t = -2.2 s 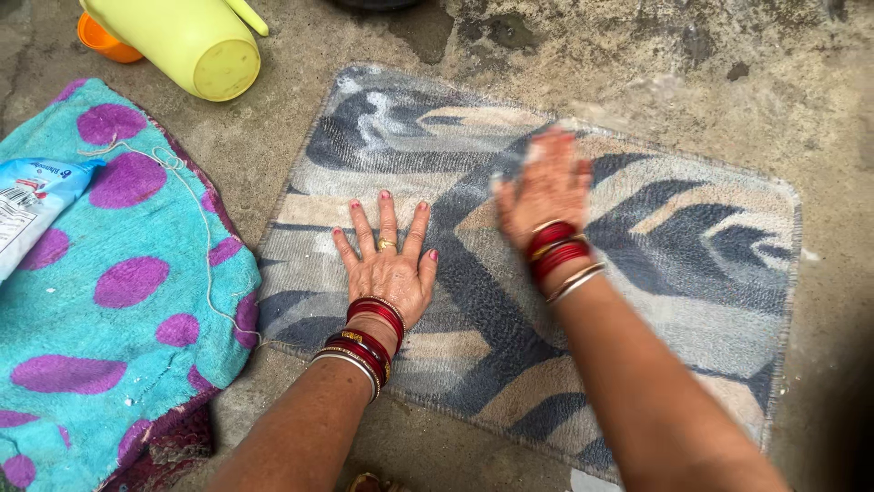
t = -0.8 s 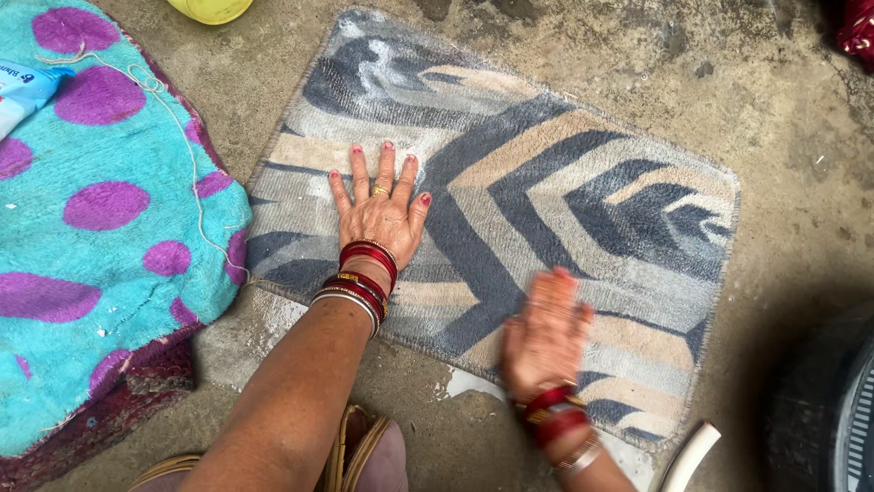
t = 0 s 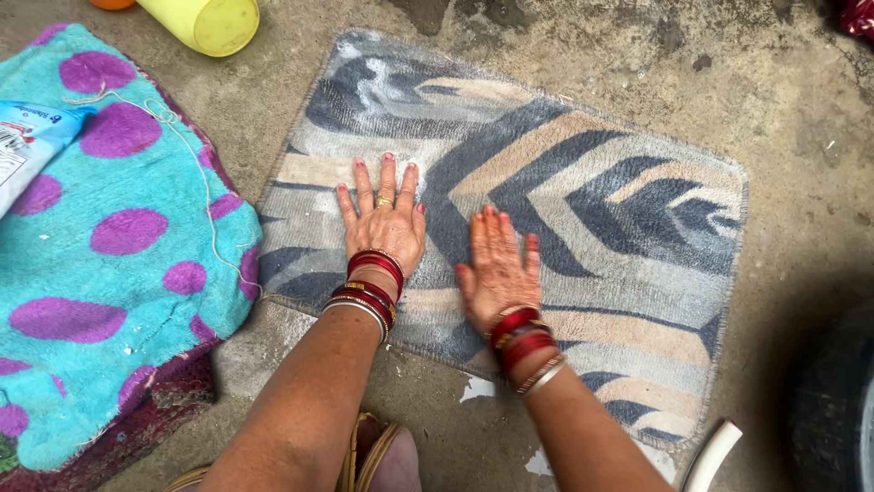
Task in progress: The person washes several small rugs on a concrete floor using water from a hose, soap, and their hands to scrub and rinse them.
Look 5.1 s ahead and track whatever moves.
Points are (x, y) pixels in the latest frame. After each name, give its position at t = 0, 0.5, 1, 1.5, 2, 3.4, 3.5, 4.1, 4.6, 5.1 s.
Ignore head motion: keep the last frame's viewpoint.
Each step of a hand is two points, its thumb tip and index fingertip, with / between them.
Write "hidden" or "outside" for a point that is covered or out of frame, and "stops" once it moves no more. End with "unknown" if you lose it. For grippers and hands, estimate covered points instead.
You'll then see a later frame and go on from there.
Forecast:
grey, navy and beige patterned mat: (503, 235) (506, 255) (522, 249) (594, 219) (589, 212) (588, 210) (583, 210) (580, 205) (583, 213) (592, 219)
left hand: (419, 208)/(410, 165) (527, 272)/(520, 221) (389, 224)/(368, 167) (488, 309)/(463, 243) (424, 226)/(421, 179) (429, 253)/(425, 206) (431, 254)/(430, 209) (431, 253)/(431, 208) (433, 253)/(433, 209) (438, 254)/(438, 210)
right hand: (474, 267)/(492, 218) (593, 329)/(642, 299) (465, 381)/(482, 304) (644, 321)/(644, 265) (520, 282)/(570, 247) (544, 281)/(560, 233) (587, 272)/(621, 230) (681, 267)/(735, 239) (510, 320)/(530, 268) (469, 288)/(488, 237)

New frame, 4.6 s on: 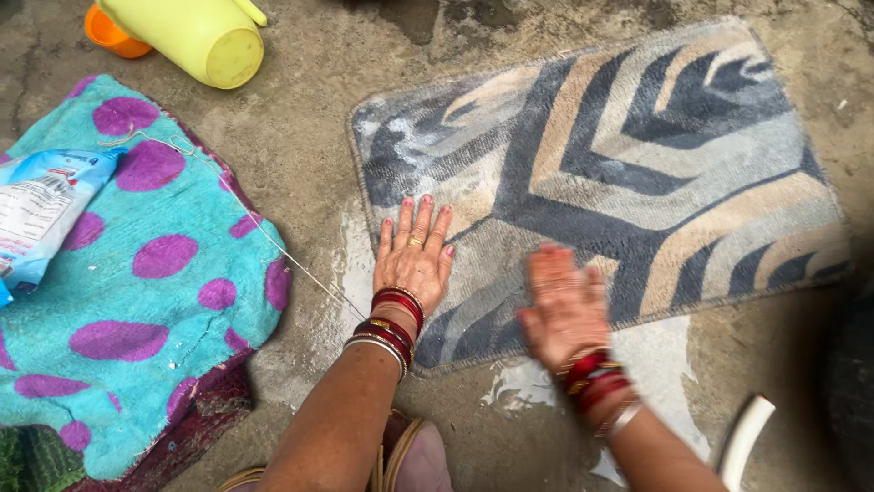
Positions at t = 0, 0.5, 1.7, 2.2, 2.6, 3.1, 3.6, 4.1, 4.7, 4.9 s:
left hand: (449, 247)/(446, 206) (453, 249)/(450, 207) (482, 319)/(504, 273) (485, 270)/(488, 213) (459, 196)/(417, 139) (461, 230)/(423, 167) (483, 219)/(491, 176) (471, 257)/(440, 210) stops
right hand: (527, 307)/(543, 255) (485, 280)/(500, 230) (517, 259)/(554, 217) (518, 262)/(562, 220) (518, 262)/(563, 221) (516, 262)/(558, 221) (517, 267)/(554, 225) (460, 298)/(475, 247) (470, 250)/(465, 209) (544, 211)/(541, 173)

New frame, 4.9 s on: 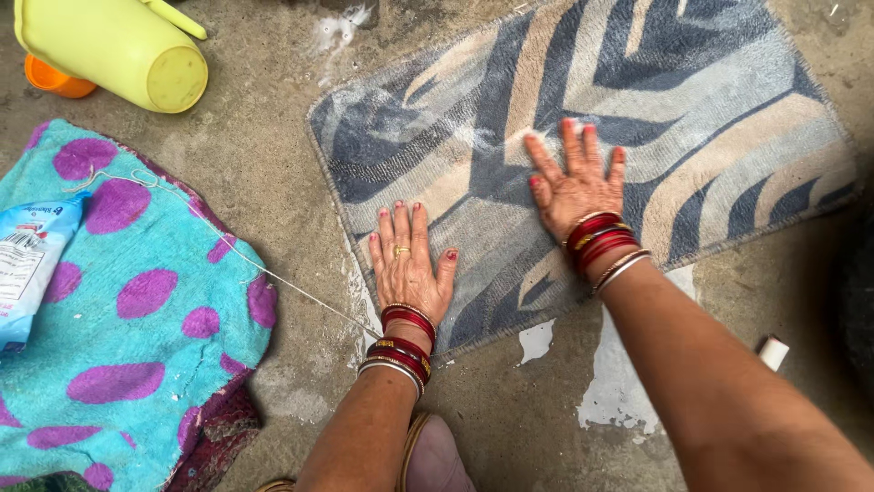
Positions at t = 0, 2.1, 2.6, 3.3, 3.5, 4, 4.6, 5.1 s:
grey, navy and beige patterned mat: (574, 153) (573, 160) (555, 165) (570, 159) (568, 169) (565, 166) (568, 169) (561, 166)
left hand: (454, 245)/(415, 202) (457, 254)/(436, 205) (459, 251)/(433, 199) (406, 84)/(355, 50) (593, 116)/(554, 64) (526, 114)/(457, 74) (493, 119)/(444, 73) (420, 133)/(409, 89)
right hand: (518, 181)/(511, 140) (432, 117)/(401, 83) (529, 62)/(545, 15) (683, 96)/(700, 53) (676, 100)/(691, 57) (675, 102)/(691, 58) (682, 99)/(694, 61) (477, 106)/(480, 66)

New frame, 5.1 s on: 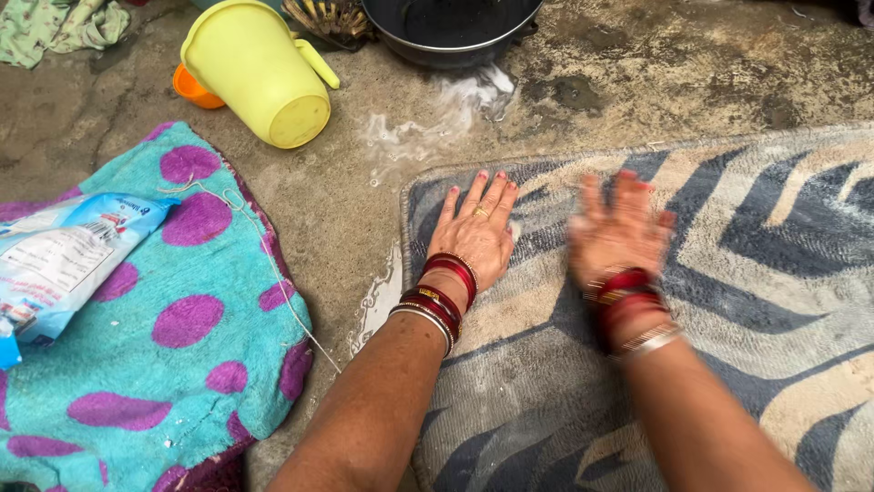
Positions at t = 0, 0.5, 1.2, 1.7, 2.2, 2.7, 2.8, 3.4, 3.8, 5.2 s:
grey, navy and beige patterned mat: (658, 321) (652, 316) (653, 312) (669, 322) (673, 316) (689, 315) (698, 310) (729, 295) (712, 297) (718, 280)
left hand: (508, 232)/(512, 185) (528, 240)/(521, 185) (619, 251)/(620, 200) (606, 248)/(618, 198) (566, 373)/(581, 318) (558, 352)/(549, 285) (578, 355)/(560, 289) (564, 331)/(556, 275) (588, 407)/(602, 349) (590, 391)/(610, 337)
right hand: (578, 221)/(593, 182) (664, 190)/(682, 137) (669, 174)/(693, 135) (614, 252)/(620, 205) (626, 371)/(635, 322) (697, 397)/(735, 347) (716, 383)/(748, 330) (658, 379)/(714, 335) (689, 410)/(757, 373) (582, 434)/(626, 371)

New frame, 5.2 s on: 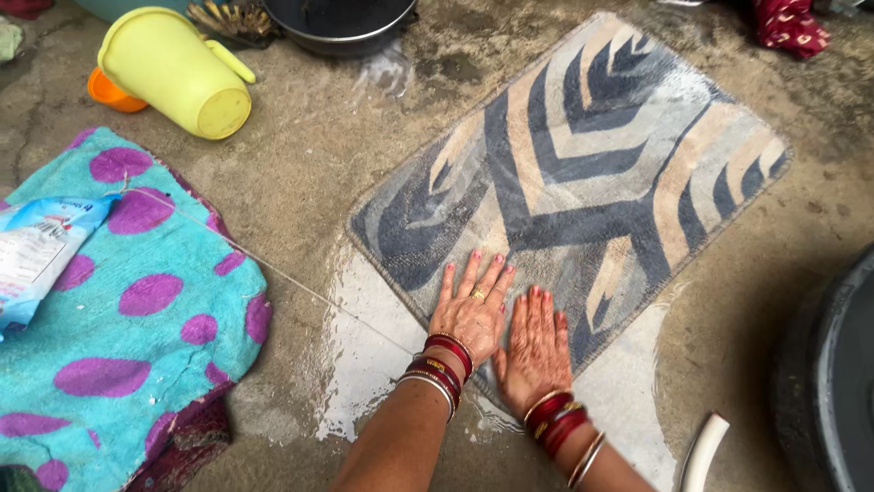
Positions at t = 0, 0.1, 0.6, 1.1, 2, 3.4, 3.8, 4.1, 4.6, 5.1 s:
grey, navy and beige patterned mat: (571, 208) (571, 203) (572, 207) (558, 210) (563, 209) (573, 206) (576, 201) (573, 213) (581, 212) (590, 199)
left hand: (501, 307)/(509, 264) (498, 310)/(508, 267) (500, 305)/(509, 265) (488, 321)/(500, 284) (463, 271)/(423, 223) (488, 264)/(466, 220) (516, 291)/(514, 242) (517, 307)/(515, 269) (521, 306)/(510, 266) (523, 309)/(508, 266)
right hand: (500, 343)/(524, 289) (519, 303)/(549, 255) (519, 319)/(557, 280) (515, 333)/(549, 296) (503, 336)/(555, 301) (516, 333)/(559, 298) (522, 336)/(558, 298) (518, 349)/(542, 305) (513, 348)/(516, 317) (553, 290)/(547, 253)

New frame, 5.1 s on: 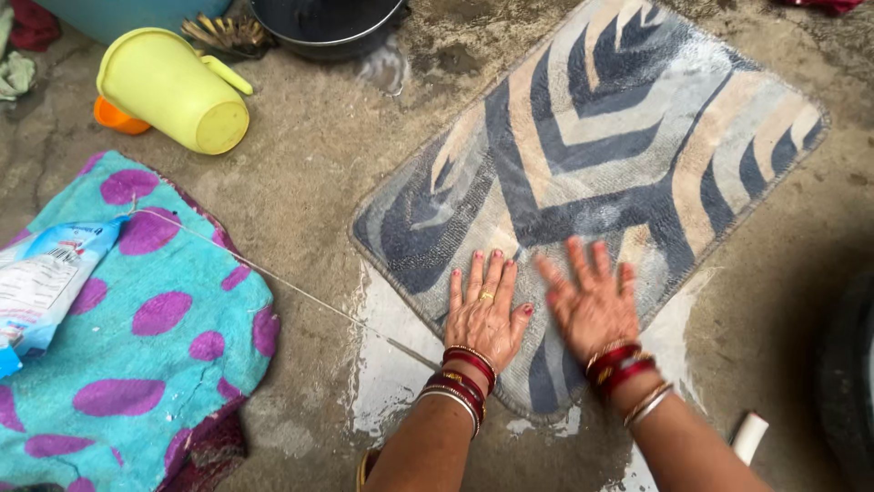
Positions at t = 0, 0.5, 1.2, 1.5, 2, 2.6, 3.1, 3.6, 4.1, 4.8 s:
grey, navy and beige patterned mat: (587, 194) (591, 212) (572, 212) (570, 211) (569, 223) (581, 213) (576, 220) (578, 227) (570, 217) (581, 216)
white water hose: (748, 437) (743, 444) (737, 450) (567, 413) (560, 431) (549, 432) (470, 347) (500, 402) (532, 379) (532, 379)
left hand: (525, 313)/(506, 269) (524, 316)/(514, 268) (518, 311)/(514, 266) (534, 341)/(534, 291) (594, 379)/(597, 319) (525, 345)/(515, 293) (446, 259)/(408, 215) (480, 290)/(464, 237) (529, 304)/(532, 253) (533, 254)/(532, 208)
right hand: (555, 291)/(547, 253) (616, 252)/(622, 212) (711, 461)/(766, 426) (568, 420)/(586, 377) (562, 433)/(568, 386) (553, 439)/(549, 397) (482, 351)/(481, 318) (477, 325)/(475, 282) (540, 298)/(544, 249) (547, 237)/(549, 199)

